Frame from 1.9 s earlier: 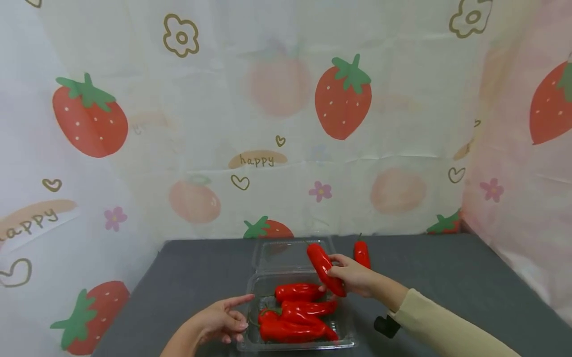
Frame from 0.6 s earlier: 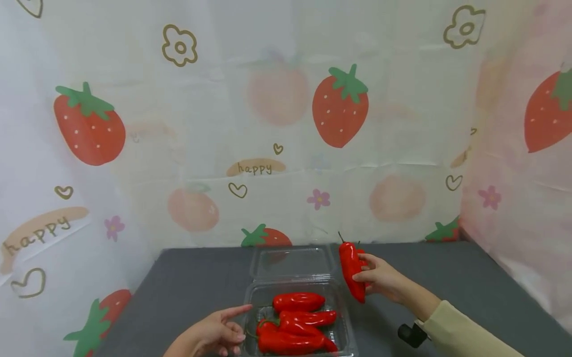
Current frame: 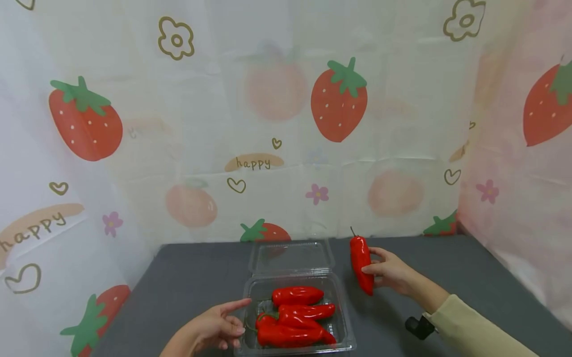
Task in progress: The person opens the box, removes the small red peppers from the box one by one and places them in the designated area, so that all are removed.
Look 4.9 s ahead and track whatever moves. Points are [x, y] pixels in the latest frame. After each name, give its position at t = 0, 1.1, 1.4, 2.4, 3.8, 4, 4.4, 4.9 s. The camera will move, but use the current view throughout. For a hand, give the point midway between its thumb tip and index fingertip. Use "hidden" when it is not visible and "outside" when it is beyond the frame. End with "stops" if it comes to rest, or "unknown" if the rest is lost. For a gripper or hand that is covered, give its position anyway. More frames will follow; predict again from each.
small red pepper: [361, 264] [381, 260] stops
right hand: [355, 253] [373, 248] [375, 247] [376, 247] [378, 249] stops

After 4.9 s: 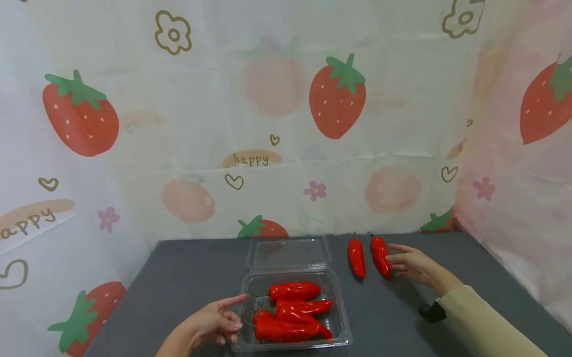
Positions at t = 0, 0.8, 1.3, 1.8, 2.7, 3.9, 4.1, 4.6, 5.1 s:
small red pepper: [300, 318] [300, 318] [300, 318] [300, 318] [300, 318] [302, 314] [302, 314] [310, 304] [322, 288]
right hand: [378, 247] [342, 251] [314, 268] [294, 286] [289, 303] [291, 304] [291, 304] [295, 282] [306, 262]

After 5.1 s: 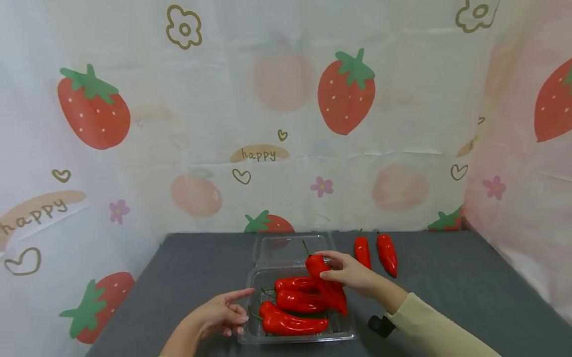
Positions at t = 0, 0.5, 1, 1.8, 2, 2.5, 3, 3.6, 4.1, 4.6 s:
small red pepper: [328, 284] [337, 276] [349, 274] [373, 267] [380, 266] [392, 263] [402, 254] [411, 250] stops
right hand: [312, 258] [323, 250] [334, 247] [359, 242] [365, 240] [377, 236] [386, 228] [397, 225] [401, 229] [400, 233]

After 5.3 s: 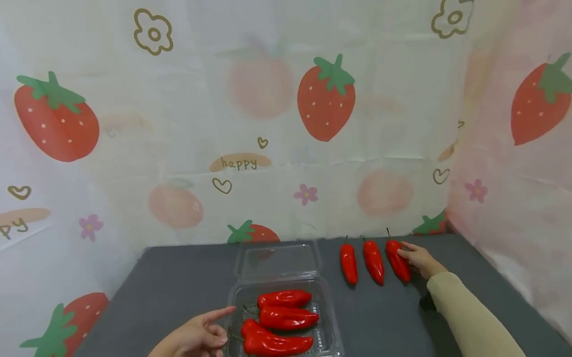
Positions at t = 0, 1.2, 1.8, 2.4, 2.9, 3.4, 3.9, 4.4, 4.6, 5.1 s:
right hand: [390, 241] [382, 249] [351, 255] [306, 278] [296, 284] [291, 292] [285, 300] [275, 311] [271, 313] [269, 322]

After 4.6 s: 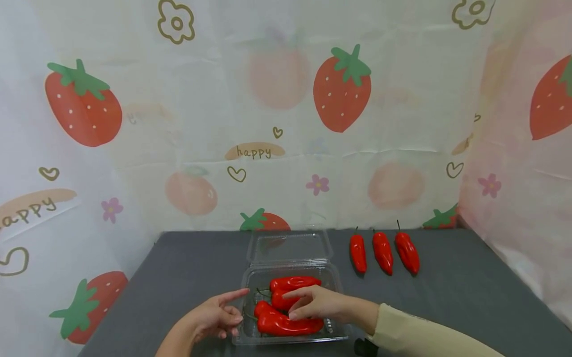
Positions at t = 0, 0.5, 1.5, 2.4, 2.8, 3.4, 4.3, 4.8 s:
small red pepper: [290, 325] [289, 326] [300, 311] [333, 270] [340, 265] [355, 261] [379, 257] [388, 252]
right hand: [283, 298] [280, 305] [288, 295] [324, 253] [330, 249] [346, 244] [367, 240] [377, 237]

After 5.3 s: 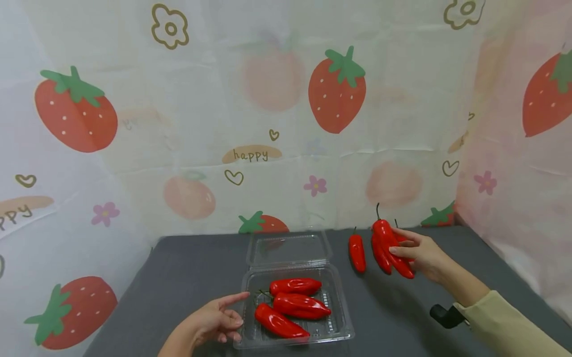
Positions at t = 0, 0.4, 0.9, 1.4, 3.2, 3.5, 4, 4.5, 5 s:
small red pepper: [391, 249] [397, 245] [403, 240] [413, 239] [432, 248] stops
right hand: [380, 234] [384, 228] [391, 226] [401, 226] [420, 238] [426, 241] [424, 241] [411, 247] [395, 251]

